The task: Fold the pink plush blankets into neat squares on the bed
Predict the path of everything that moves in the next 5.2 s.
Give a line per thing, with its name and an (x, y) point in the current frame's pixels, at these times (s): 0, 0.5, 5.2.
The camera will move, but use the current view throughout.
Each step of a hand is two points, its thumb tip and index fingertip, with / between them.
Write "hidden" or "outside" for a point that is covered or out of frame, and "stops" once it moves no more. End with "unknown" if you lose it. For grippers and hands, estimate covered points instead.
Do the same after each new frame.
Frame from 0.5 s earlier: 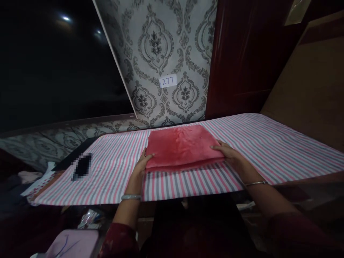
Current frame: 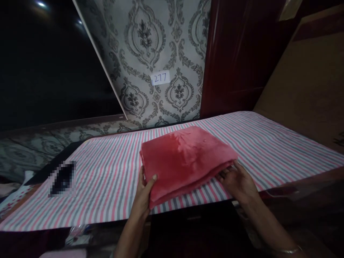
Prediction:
left hand: (157, 173)/(144, 166) (154, 183)/(145, 174) (174, 160)/(178, 155)
right hand: (230, 160)/(226, 162) (203, 166)/(203, 160) unknown

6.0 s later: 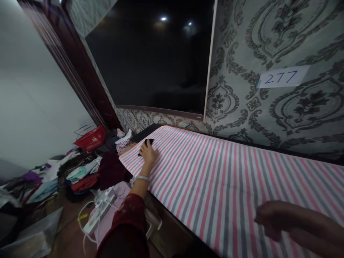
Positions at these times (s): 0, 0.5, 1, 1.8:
black smartphone: (146, 146) (147, 145) (179, 151) (292, 171)
left hand: (157, 150)/(149, 140) (150, 151)/(141, 144) unknown

